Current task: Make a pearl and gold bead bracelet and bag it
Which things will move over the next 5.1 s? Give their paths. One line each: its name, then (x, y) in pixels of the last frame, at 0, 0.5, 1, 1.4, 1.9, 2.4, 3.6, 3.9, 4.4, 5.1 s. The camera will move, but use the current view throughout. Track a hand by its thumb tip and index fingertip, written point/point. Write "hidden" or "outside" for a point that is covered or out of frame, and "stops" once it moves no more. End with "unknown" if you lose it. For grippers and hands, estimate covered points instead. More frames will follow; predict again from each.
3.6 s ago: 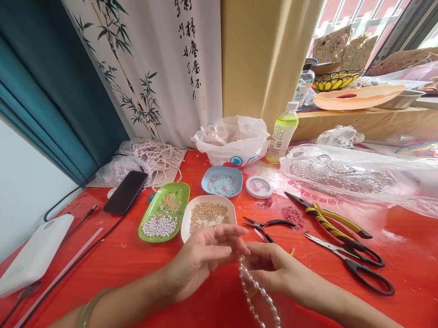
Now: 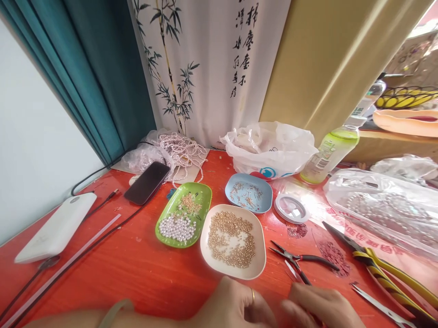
thin gold head pin: hidden hidden hidden hidden (257, 198) (261, 229) (278, 271) (274, 268) (270, 269) (269, 277)
small loose bead: hidden hidden hidden hidden hidden hidden (268, 259) (267, 260) (269, 265) (269, 273)
left hand: outside outside outside outside/(270, 323) (204, 202)/(210, 204) (179, 205)/(182, 205) (270, 257)/(267, 251) (271, 262)/(266, 254) (272, 269)/(266, 262) (269, 269)/(263, 268)

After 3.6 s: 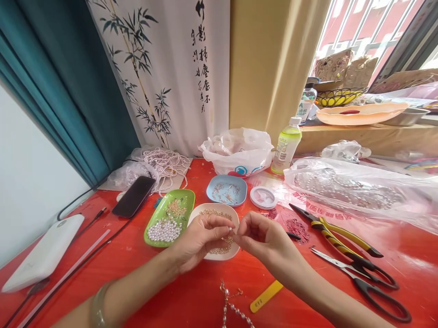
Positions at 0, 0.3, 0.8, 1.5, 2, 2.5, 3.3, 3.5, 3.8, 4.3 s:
pearl and gold bead bracelet: (234, 312) (234, 312) (234, 312) (234, 312) (234, 312) (234, 312) (243, 325) (244, 318) (243, 317) (246, 326)
small loose bead: (231, 231) (231, 233) (231, 235) (231, 240) hidden hidden hidden hidden hidden hidden
left hand: (231, 229)/(232, 227) (233, 232)/(232, 230) (233, 237)/(231, 235) (231, 237)/(229, 240) (229, 245)/(238, 241) (230, 277)/(236, 281) (236, 278)/(240, 283) (237, 277)/(240, 281) (236, 273)/(241, 277) (245, 297)/(248, 277)
right hand: (235, 234)/(243, 238) (234, 235)/(244, 240) (235, 237)/(242, 245) (237, 240)/(234, 243) (242, 240)/(231, 240) (249, 246)/(246, 251) (251, 280)/(252, 285) (246, 290)/(242, 291) (245, 293)/(246, 297) (246, 285)/(251, 294)

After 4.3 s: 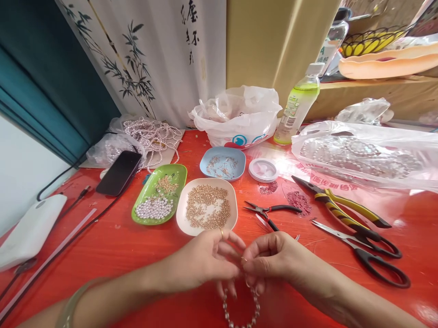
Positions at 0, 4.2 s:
pearl and gold bead bracelet: (242, 305) (188, 291)
left hand: (241, 274)/(245, 253) (244, 264)/(250, 269)

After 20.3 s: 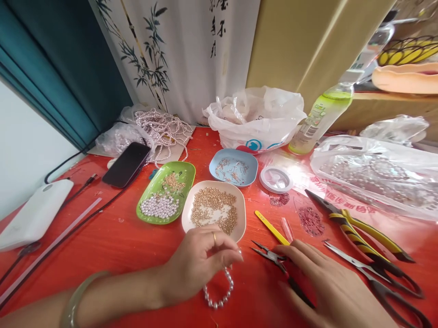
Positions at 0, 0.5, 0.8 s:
pearl and gold bead bracelet: (218, 287) (252, 299) (280, 285)
small black-handled pliers: (281, 261) (309, 268) (309, 268)
left hand: (240, 255)/(237, 260) outside/(280, 274) outside/(266, 256)
right hand: (289, 277)/(272, 258) (270, 317)/(257, 268) (281, 291)/(262, 275)

